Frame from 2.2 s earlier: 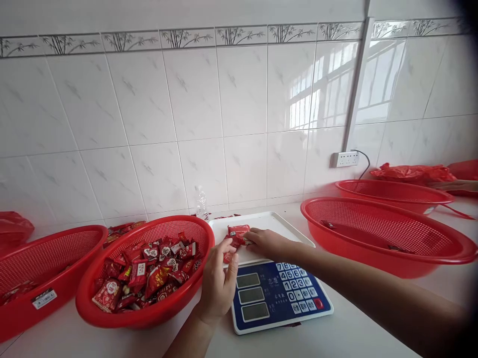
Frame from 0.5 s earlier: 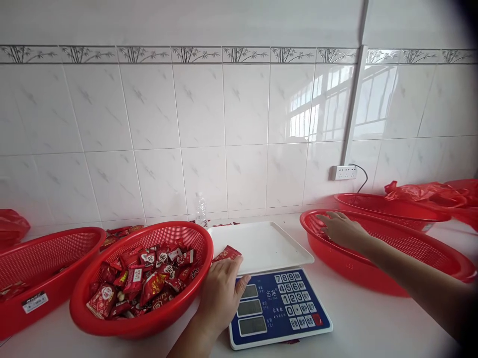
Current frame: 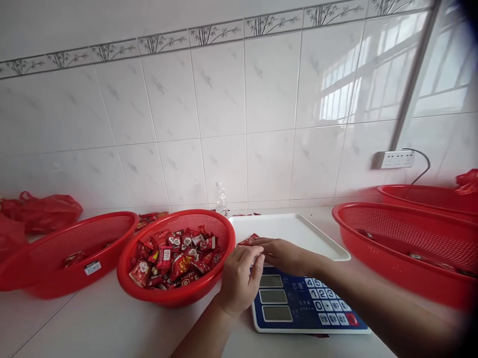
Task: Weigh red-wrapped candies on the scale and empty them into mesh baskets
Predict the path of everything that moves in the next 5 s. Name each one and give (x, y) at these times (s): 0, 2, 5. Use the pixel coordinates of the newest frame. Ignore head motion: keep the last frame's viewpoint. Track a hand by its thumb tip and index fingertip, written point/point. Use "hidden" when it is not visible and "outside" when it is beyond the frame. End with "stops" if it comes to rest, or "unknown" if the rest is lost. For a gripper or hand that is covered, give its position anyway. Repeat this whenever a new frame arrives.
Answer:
red rectangular candy packet: (250, 241) (280, 240) hidden
left hand: (262, 258)/(268, 253) (228, 222)/(232, 221) (218, 255)/(216, 244)
right hand: (256, 256)/(242, 257) (291, 240)/(280, 238) (288, 244)/(278, 245)

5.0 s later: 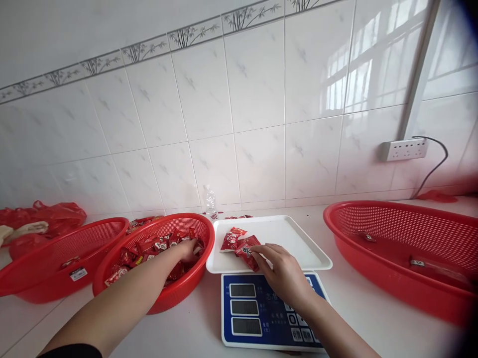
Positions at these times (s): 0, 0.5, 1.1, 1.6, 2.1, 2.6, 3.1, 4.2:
crinkled red packet with white edge: hidden hidden hidden (231, 225) (224, 220) (217, 256) (240, 277) (215, 245)
right hand: (257, 252)/(249, 253) (256, 251)/(248, 255) (258, 250)/(250, 250) (267, 243)/(259, 243) (269, 241)/(261, 238) (257, 252)/(253, 255) (250, 275)/(252, 276) (258, 256)/(254, 265)

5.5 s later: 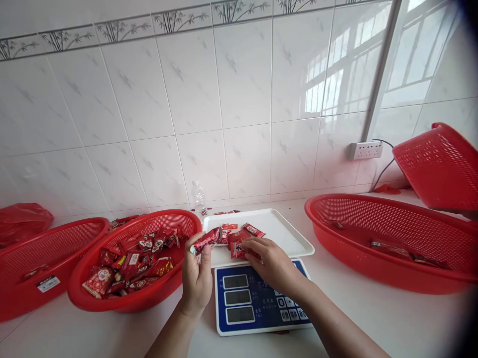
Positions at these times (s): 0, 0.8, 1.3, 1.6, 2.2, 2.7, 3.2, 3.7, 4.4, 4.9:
crinkled red packet with white edge: (207, 240) (236, 259) (235, 257) (235, 258) (233, 256) (230, 254) (201, 237) (203, 237) (229, 243) (226, 244)
left hand: (205, 245)/(205, 234) (233, 265)/(237, 255) (237, 265)/(237, 258) (236, 264)/(235, 258) (238, 267)/(239, 256) (233, 261)/(236, 249) (201, 240)/(200, 233) (206, 241)/(206, 234) (218, 250)/(226, 233) (221, 249)/(225, 242)
right hand: (247, 252)/(237, 248) (241, 267)/(239, 257) (246, 264)/(249, 264) (246, 264)/(247, 263) (248, 265)/(250, 273) (241, 266)/(242, 268) (245, 250)/(244, 247) (240, 259)/(234, 249) (250, 245)/(245, 242) (246, 250)/(241, 249)

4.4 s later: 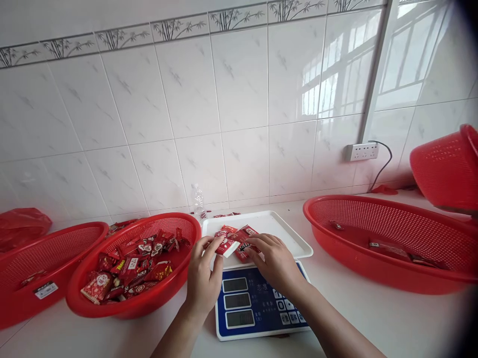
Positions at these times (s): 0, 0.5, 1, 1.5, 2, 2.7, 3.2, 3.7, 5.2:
red packet with black lettering: (243, 246) (242, 245) (243, 240) (242, 238) (243, 238) (242, 240) (240, 241) (237, 241) (255, 227)
red packet with white round emblem: (220, 238) (220, 238) (220, 238) (220, 238) (220, 238) (220, 238) (226, 254) (212, 240) (211, 237)
left hand: (217, 253)/(224, 236) (219, 252)/(223, 245) (224, 257)/(229, 253) (227, 257)/(232, 254) (227, 256)/(232, 250) (228, 257)/(233, 253) (227, 258)/(229, 250) (212, 246)/(208, 239) (205, 245)/(202, 238)
right hand: (248, 247)/(244, 244) (244, 253)/(240, 251) (248, 247)/(247, 251) (247, 248)/(244, 247) (246, 248)/(243, 241) (245, 249)/(243, 249) (244, 253)/(241, 247) (246, 250)/(240, 248) (256, 232)/(255, 230)

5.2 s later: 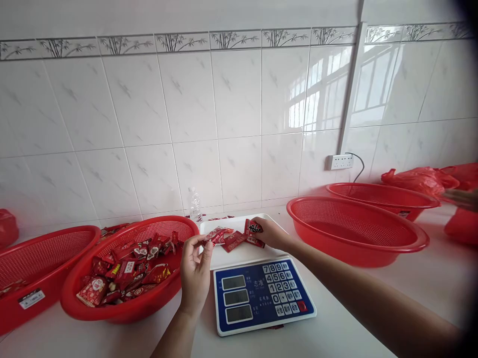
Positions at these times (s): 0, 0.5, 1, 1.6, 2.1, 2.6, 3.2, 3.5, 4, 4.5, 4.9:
red packet with black lettering: (253, 228) (274, 215) (345, 232) stops
red packet with white round emblem: (217, 236) (213, 236) (212, 235) (213, 237) (216, 237) (224, 242) (233, 244) stops
flat dark red packet: (233, 242) (233, 242) (233, 242) (226, 237) (281, 197) (299, 210) (322, 226) stops
left hand: (209, 244)/(206, 238) (206, 243)/(203, 238) (205, 243)/(203, 237) (206, 242)/(204, 237) (210, 244)/(207, 239) (224, 252)/(217, 240) (219, 250)/(223, 238) (182, 243)/(185, 240) unknown
right hand: (253, 233)/(252, 231) (281, 219)/(275, 216) (252, 231)/(250, 213) (216, 241)/(220, 237) (280, 198)/(286, 203) (274, 215)/(272, 209) (242, 247)/(236, 231) (252, 248)/(244, 242) (261, 244)/(252, 244) stops

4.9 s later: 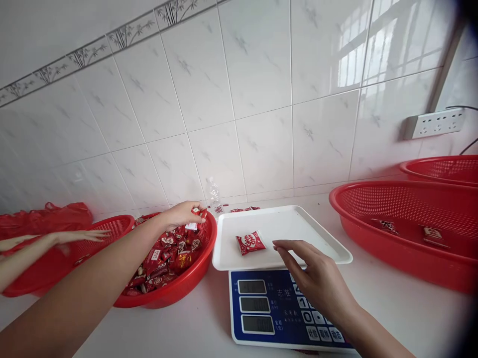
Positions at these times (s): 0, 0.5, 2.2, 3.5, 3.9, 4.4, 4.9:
red packet with white round emblem: (250, 243) (250, 243) (250, 243) (256, 217) (247, 243) (255, 234) (247, 210)
small red and black candy: (200, 213) (228, 240) stops
left hand: (207, 223)/(208, 216) (242, 230)/(245, 221) (201, 232)/(203, 227) (264, 225)/(253, 218) (257, 255)/(247, 239) (265, 241)/(249, 233) (256, 211)/(244, 215)

